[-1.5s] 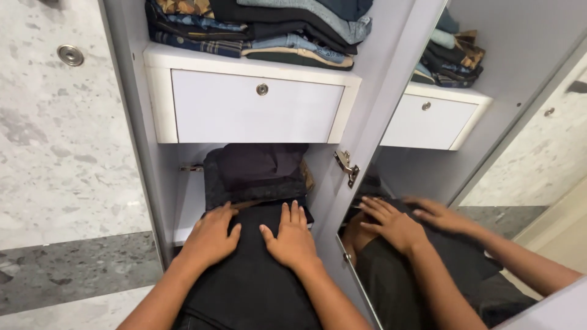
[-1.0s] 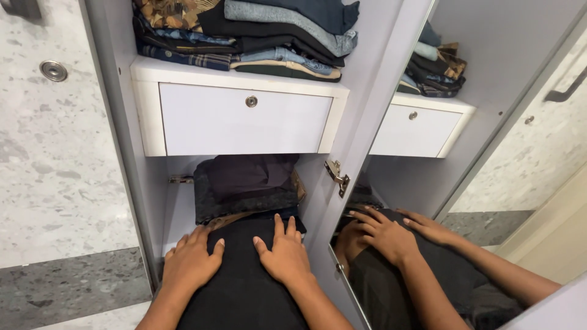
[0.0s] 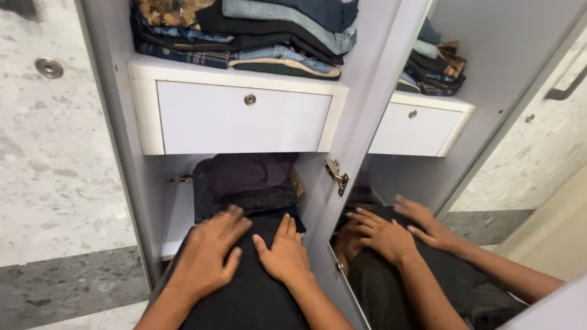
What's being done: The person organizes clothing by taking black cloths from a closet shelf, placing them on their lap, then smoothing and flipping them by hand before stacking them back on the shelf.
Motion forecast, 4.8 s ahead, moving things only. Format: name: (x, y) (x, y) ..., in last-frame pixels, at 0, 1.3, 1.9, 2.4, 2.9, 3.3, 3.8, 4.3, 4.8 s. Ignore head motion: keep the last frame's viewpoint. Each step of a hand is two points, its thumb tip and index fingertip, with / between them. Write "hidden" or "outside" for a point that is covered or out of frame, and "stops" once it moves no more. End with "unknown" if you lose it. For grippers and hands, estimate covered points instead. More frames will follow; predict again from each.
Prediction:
folded black jeans: (246, 284) (245, 276) (242, 271) (240, 280) (240, 275) (240, 274) (243, 271) (245, 274) (240, 272)
left hand: (242, 249)/(246, 219) (237, 244)/(230, 212) (206, 234)/(184, 231) (207, 240)/(184, 245) (218, 238)/(194, 225) (219, 243)/(207, 224) (224, 239)/(204, 214) (244, 245)/(249, 239) (218, 260)/(218, 306)
right hand: (256, 238)/(290, 214) (257, 236)/(284, 212) (278, 307)/(272, 325) (245, 243)/(278, 210) (262, 234)/(296, 210) (260, 233)/(294, 215) (262, 232)/(290, 212) (264, 233)/(291, 214) (269, 232)/(290, 214)

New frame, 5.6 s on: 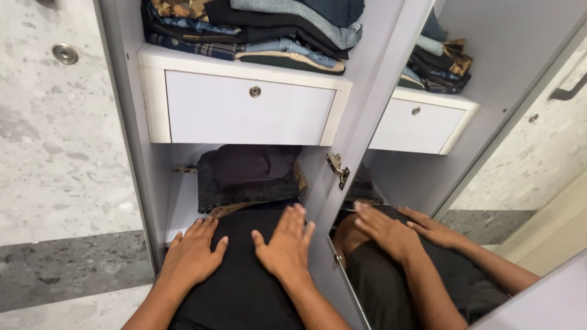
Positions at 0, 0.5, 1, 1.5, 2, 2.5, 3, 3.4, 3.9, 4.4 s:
folded black jeans: (238, 277) (240, 275) (241, 275) (237, 263) (235, 259) (236, 260) (235, 251) (225, 238) (231, 288) (254, 266)
left hand: (225, 240)/(213, 219) (224, 240)/(214, 221) (220, 240)/(211, 222) (221, 242)/(206, 225) (195, 238)/(174, 244) (197, 236)/(172, 245) (191, 224)/(183, 228) (144, 215)/(162, 213) (183, 255)/(191, 257) (234, 224)/(227, 236)
right hand: (260, 230)/(294, 206) (249, 311)/(260, 329) (247, 237)/(258, 219) (247, 237)/(278, 206) (266, 232)/(295, 234) (269, 233)/(295, 244) (278, 241)/(277, 239) (296, 243)/(295, 227) (311, 241)/(305, 263) (292, 238)/(296, 238)

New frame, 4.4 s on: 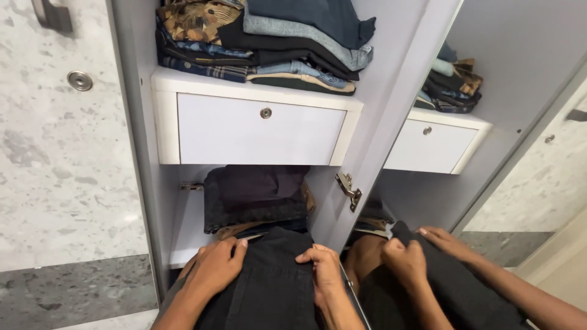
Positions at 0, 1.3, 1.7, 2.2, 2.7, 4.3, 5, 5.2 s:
folded black jeans: (264, 286) (258, 266) (247, 277) (244, 263) (238, 251) outside outside outside
left hand: (245, 242)/(237, 254) (206, 268)/(200, 286) (235, 239)/(230, 251) (155, 231)/(212, 236) (185, 253)/(187, 230) outside outside outside
right hand: (303, 257)/(307, 257) (307, 268)/(312, 249) (425, 227)/(413, 232) (462, 217)/(421, 231) (287, 269)/(279, 254) outside outside outside

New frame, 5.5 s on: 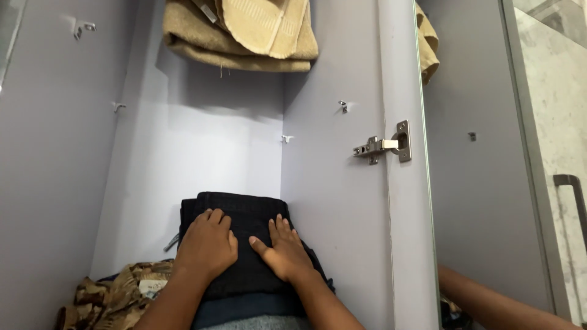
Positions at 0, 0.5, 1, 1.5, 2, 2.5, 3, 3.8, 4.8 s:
left hand: (231, 233)/(225, 226) (236, 232)/(220, 195) (221, 251)/(210, 229) (216, 311)/(203, 271) outside/(195, 285) outside/(196, 297) outside outside outside
right hand: (253, 239)/(275, 219) (262, 246)/(271, 222) (269, 255)/(274, 242) (263, 308)/(280, 277) (259, 326)/(279, 290) outside/(283, 302) outside outside outside

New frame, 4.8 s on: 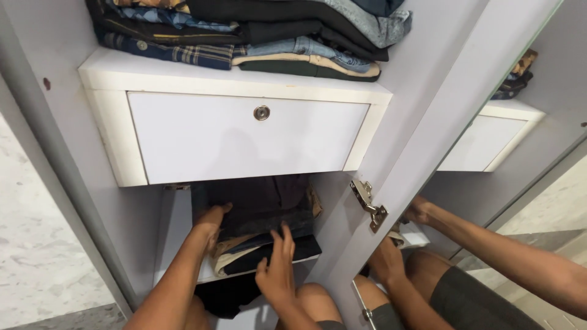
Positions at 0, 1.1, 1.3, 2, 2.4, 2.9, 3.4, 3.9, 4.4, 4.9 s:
dark purple garment: (257, 194) (241, 237) (242, 239) (256, 295) (260, 314) (270, 329) (265, 310) (264, 316) (287, 324) (259, 304)
left hand: (231, 204)/(220, 213) (189, 243)/(207, 241) (194, 237)/(210, 241) (190, 281)/(213, 280) (189, 302)/(190, 317) (227, 303)/(227, 298) outside outside (274, 269)/(266, 270) outside/(278, 319)
right hand: (264, 262)/(272, 229) (298, 234)/(265, 225) (300, 238)/(268, 230) (377, 249)/(340, 246) (316, 277)/(299, 289) (334, 265)/(337, 290) (335, 292)/(328, 296) (346, 280)/(353, 290) (319, 263)/(335, 239) (294, 306)/(306, 270)

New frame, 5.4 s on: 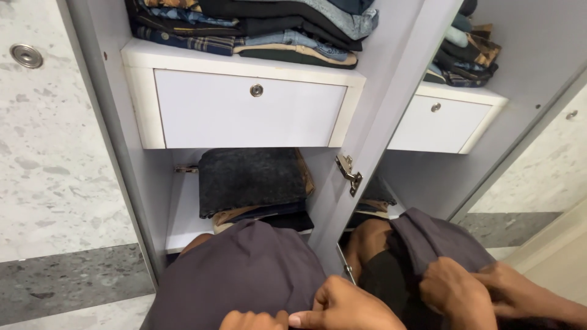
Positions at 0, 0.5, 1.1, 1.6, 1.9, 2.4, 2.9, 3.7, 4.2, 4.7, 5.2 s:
dark purple garment: (240, 277) (236, 277) (234, 272) (243, 281) (253, 282) (249, 276) (251, 295) (253, 301) (253, 304) (244, 293) (252, 292)
left hand: (286, 326)/(273, 325) (306, 328)/(298, 320) (260, 278)/(260, 258) (241, 260)/(231, 234) (248, 245)/(228, 219) (238, 256)/(228, 236) (259, 268)/(263, 237) (258, 279)/(255, 244) (241, 264)/(231, 237) (225, 273)/(210, 247) (248, 293)/(248, 254)
right hand: (296, 321)/(333, 327) (297, 303)/(312, 307) (277, 247)/(290, 241) (261, 255)/(274, 232) (265, 257)/(276, 230) (272, 257)/(277, 234) stops

